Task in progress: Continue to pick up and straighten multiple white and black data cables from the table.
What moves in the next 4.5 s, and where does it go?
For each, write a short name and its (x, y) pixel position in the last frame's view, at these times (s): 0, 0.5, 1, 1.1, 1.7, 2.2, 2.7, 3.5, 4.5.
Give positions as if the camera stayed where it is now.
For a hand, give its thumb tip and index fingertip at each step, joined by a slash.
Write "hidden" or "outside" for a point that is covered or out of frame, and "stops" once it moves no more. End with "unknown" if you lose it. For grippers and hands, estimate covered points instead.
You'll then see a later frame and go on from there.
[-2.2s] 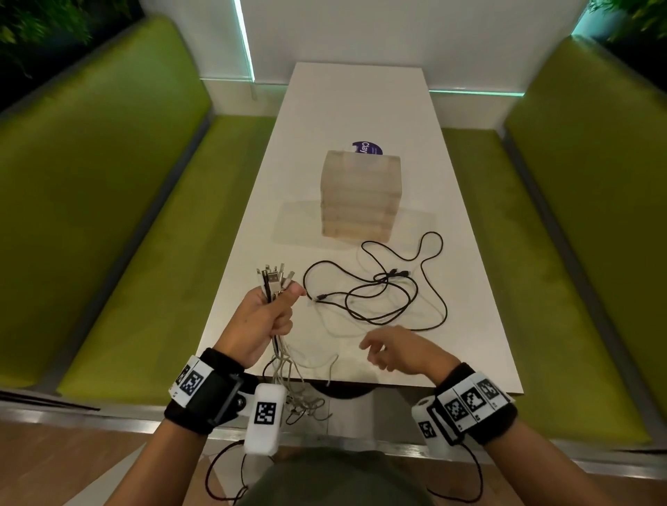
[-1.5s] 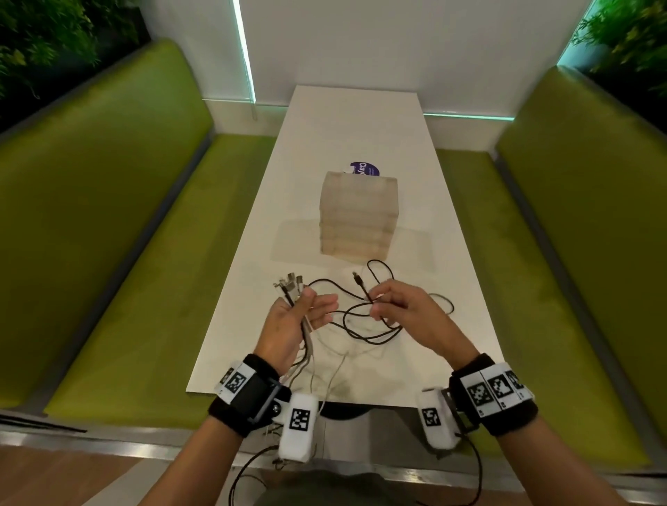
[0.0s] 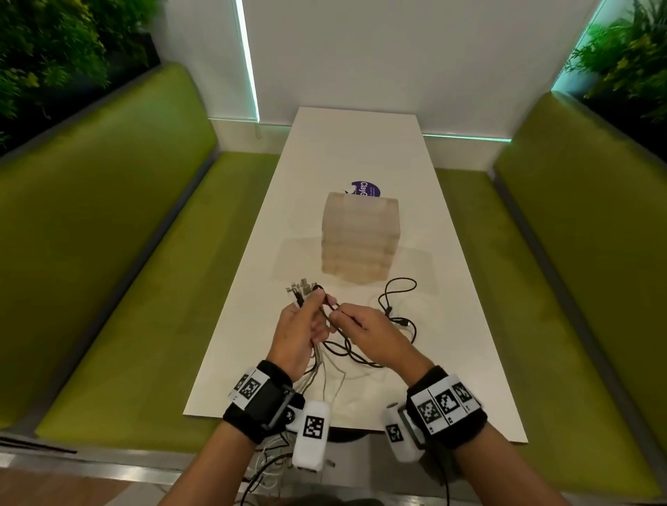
bundle of white and black cables: (315, 355) (260, 341) (304, 353) (286, 348) (275, 346) (270, 358) (296, 392) (270, 380) (270, 363)
black data cable: (349, 334) (320, 330) (333, 334) (321, 320) (315, 291) (312, 325) (329, 391) (284, 403) (297, 404)
left hand: (321, 289)/(333, 305) (247, 278)/(251, 293) (328, 305)/(322, 321) (302, 296)/(292, 310) (278, 282)/(287, 299) (270, 289)/(276, 302) (326, 362)/(317, 369) (294, 321)/(298, 313) (273, 304)/(284, 310)
right hand: (334, 314)/(336, 331) (384, 294)/(382, 310) (338, 309)/(340, 325) (354, 303)/(355, 317) (349, 295)/(340, 299) (339, 392)/(342, 399) (338, 387)/(333, 347) (354, 441)/(350, 445) (347, 456)/(334, 444)

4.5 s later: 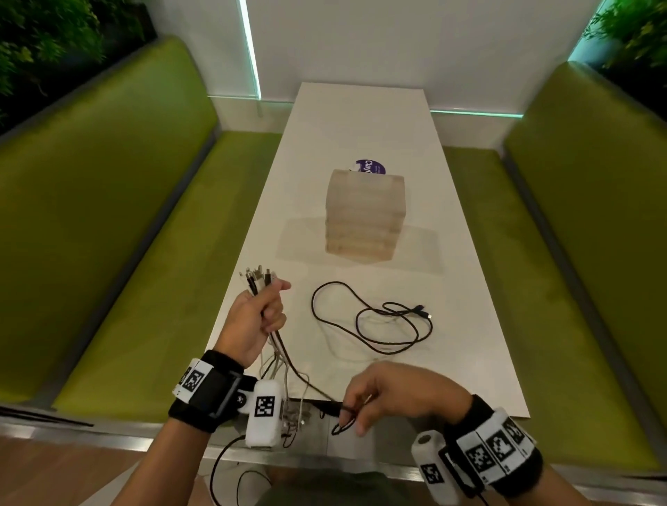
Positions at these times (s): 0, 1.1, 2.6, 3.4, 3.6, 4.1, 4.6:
bundle of white and black cables: (275, 339) (297, 338) (306, 327) (322, 324) (327, 321) (313, 293) (306, 309)
black data cable: (302, 378) (323, 378) hidden hidden hidden hidden hidden
black data cable: (373, 316) (374, 312) (367, 297) (382, 326) (380, 326) (391, 300) (382, 300)
left hand: (277, 281)/(288, 287) (308, 285)/(314, 296) (318, 275)/(318, 284) (321, 273)/(338, 282) (313, 264)/(341, 266) (292, 231)/(308, 243) (284, 229)/(295, 246)
right hand: (352, 428)/(339, 416) (422, 287)/(416, 279) (421, 273)/(418, 266) (330, 287)/(338, 282) (323, 286)/(338, 287) (304, 300)/(308, 296) (320, 332)/(314, 323)

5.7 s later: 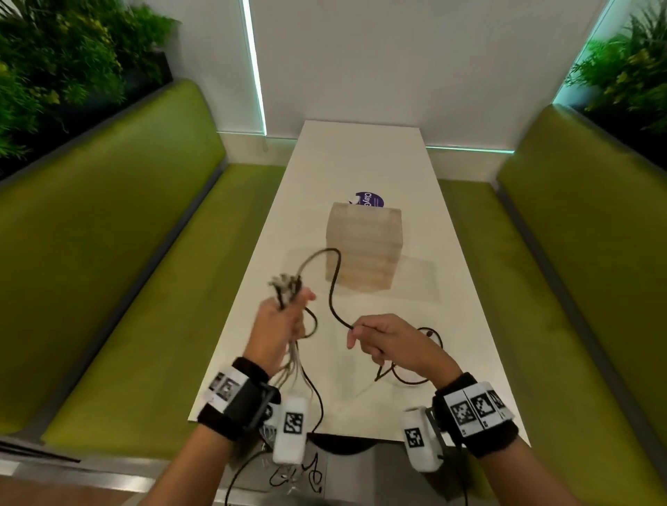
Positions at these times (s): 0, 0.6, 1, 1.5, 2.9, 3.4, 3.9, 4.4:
bundle of white and black cables: (293, 349) (279, 340) (319, 362) (279, 343) (317, 372) (303, 376) (304, 396) (283, 385)
black data cable: (349, 326) (330, 323) (363, 337) (337, 304) (343, 352) (329, 358) (357, 365) (346, 383)
left hand: (302, 289)/(309, 300) (265, 276)/(274, 289) (346, 311)/(346, 328) (281, 283)/(271, 301) (350, 329)/(342, 344) (331, 330)/(324, 340) (344, 366)/(342, 369) (318, 337)/(303, 350)
right hand: (354, 326)/(350, 347) (358, 351)/(360, 357) (343, 308)/(349, 300) (361, 331)/(359, 340) (333, 363)/(337, 372) (356, 413)/(345, 387) (357, 346)/(345, 343) (365, 376)/(359, 383)

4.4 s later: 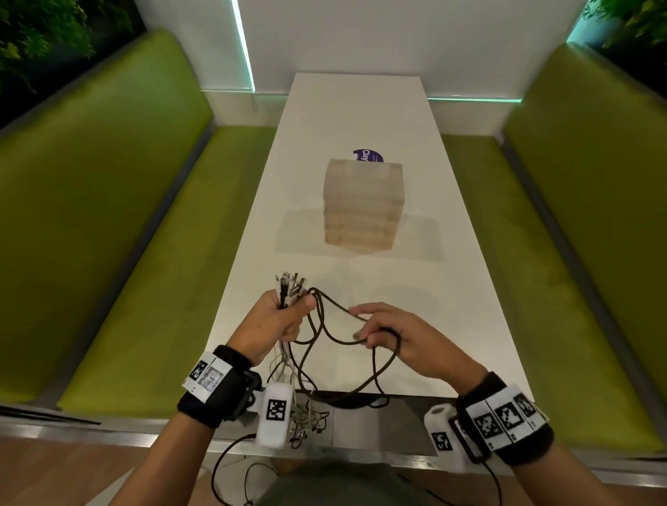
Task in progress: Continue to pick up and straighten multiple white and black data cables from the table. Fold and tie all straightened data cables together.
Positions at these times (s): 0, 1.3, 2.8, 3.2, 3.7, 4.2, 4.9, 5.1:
bundle of white and black cables: (286, 346) (315, 327) (342, 306) (316, 321) (342, 262) (354, 224) (330, 250) (327, 248)
black data cable: (349, 342) (325, 352) hidden hidden hidden hidden hidden hidden
left hand: (319, 297)/(304, 311) (341, 264)/(328, 279) (360, 262)/(363, 288) (346, 268)/(341, 296) (353, 204)/(370, 233) (365, 211)/(363, 249) (305, 182)/(337, 176) (300, 184)/(332, 195)
right hand: (369, 335)/(363, 341) (339, 356)/(343, 298) (352, 246)/(351, 256) (355, 294)/(329, 238) (363, 184)/(364, 185) (386, 131)/(374, 132) (322, 239)/(342, 243) (318, 257)/(324, 247)

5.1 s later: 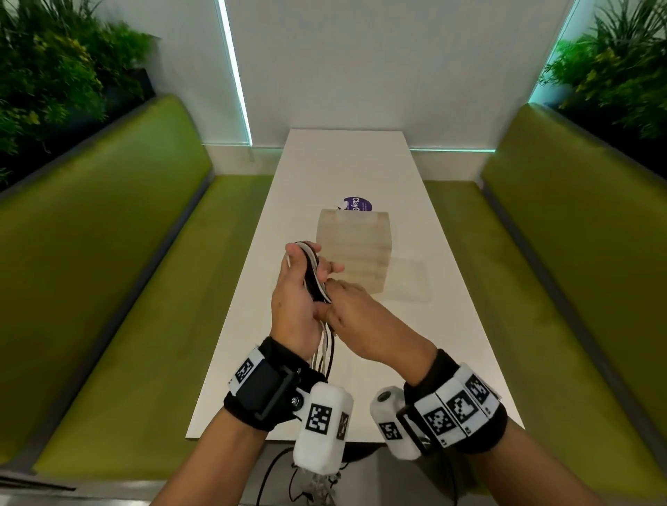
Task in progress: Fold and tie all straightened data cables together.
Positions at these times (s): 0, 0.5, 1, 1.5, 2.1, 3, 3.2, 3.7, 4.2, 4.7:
bundle of white and black cables: (319, 297) (338, 314) (333, 320) (335, 334) (381, 295) (361, 351) (367, 342) (369, 365) (377, 359) (385, 283)
left hand: (294, 241)/(323, 250) (326, 242)/(341, 266) (316, 233)/(345, 280) (319, 233)/(329, 290) (371, 315)/(367, 343) (386, 326)/(387, 362) (386, 357)/(385, 370) (386, 320)/(397, 388) (386, 345)/(395, 375) (372, 313)/(387, 337)
right hand: (311, 305)/(317, 295) (325, 319)/(327, 333) (326, 326)/(326, 353) (328, 331)/(335, 355) (390, 247)/(377, 264) (380, 336)/(384, 339) (376, 355)/(378, 340) (388, 360)/(388, 359) (383, 375)/(398, 365) (398, 286)/(415, 284)

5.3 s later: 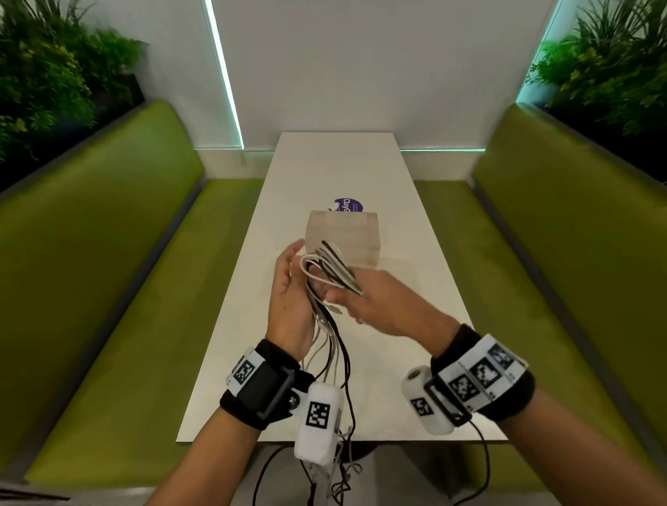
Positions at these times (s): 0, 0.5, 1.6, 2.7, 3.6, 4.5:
bundle of white and black cables: (328, 287) (330, 294) (334, 314) (382, 259) (349, 358) (348, 284)
left hand: (301, 258)/(314, 247) (326, 261)/(326, 258) (351, 278)/(345, 272) (318, 306)/(314, 340) (373, 371)/(370, 372) (334, 310)/(350, 339)
right hand: (322, 293)/(332, 297) (313, 306)/(316, 311) (312, 325)/(318, 347) (349, 261)/(369, 284) (363, 361)/(360, 357) (352, 290)/(367, 278)

